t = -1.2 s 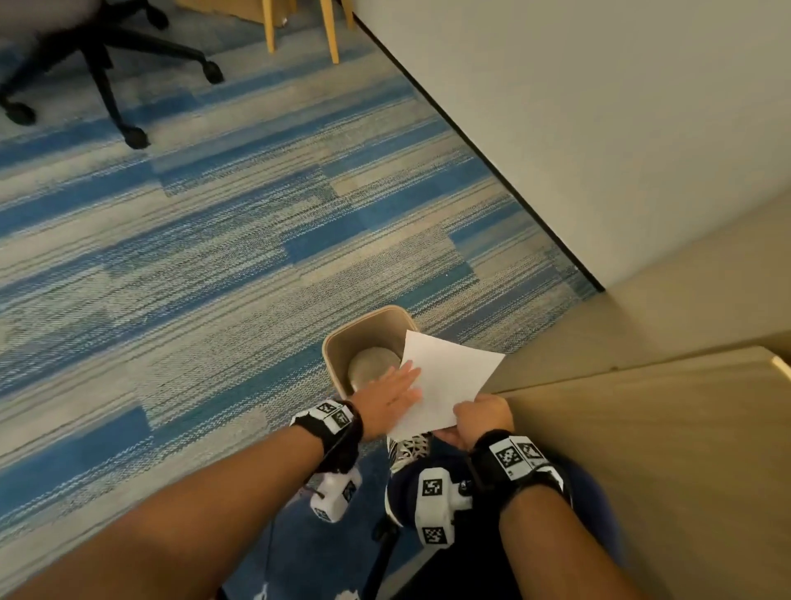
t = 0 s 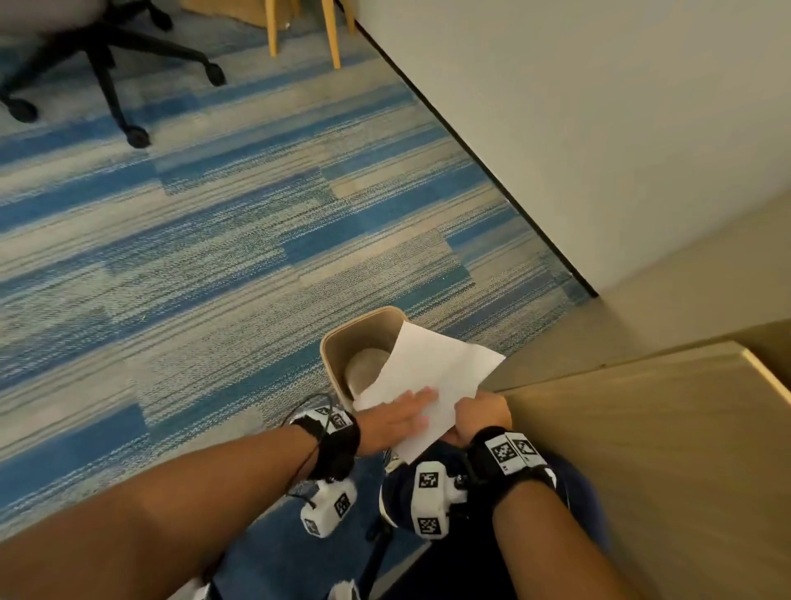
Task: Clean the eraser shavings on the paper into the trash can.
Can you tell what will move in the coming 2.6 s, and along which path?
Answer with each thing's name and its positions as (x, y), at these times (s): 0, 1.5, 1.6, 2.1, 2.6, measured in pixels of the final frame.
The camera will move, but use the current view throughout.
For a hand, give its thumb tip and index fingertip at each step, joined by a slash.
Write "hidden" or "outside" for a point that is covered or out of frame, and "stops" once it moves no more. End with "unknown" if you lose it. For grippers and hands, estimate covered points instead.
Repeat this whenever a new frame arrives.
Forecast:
white sheet of paper: (429, 380) (701, 517) outside outside outside
left hand: (421, 423)/(425, 397) (386, 353)/(377, 342) (398, 333)/(385, 312) unknown
right hand: (445, 386)/(458, 395) outside unknown

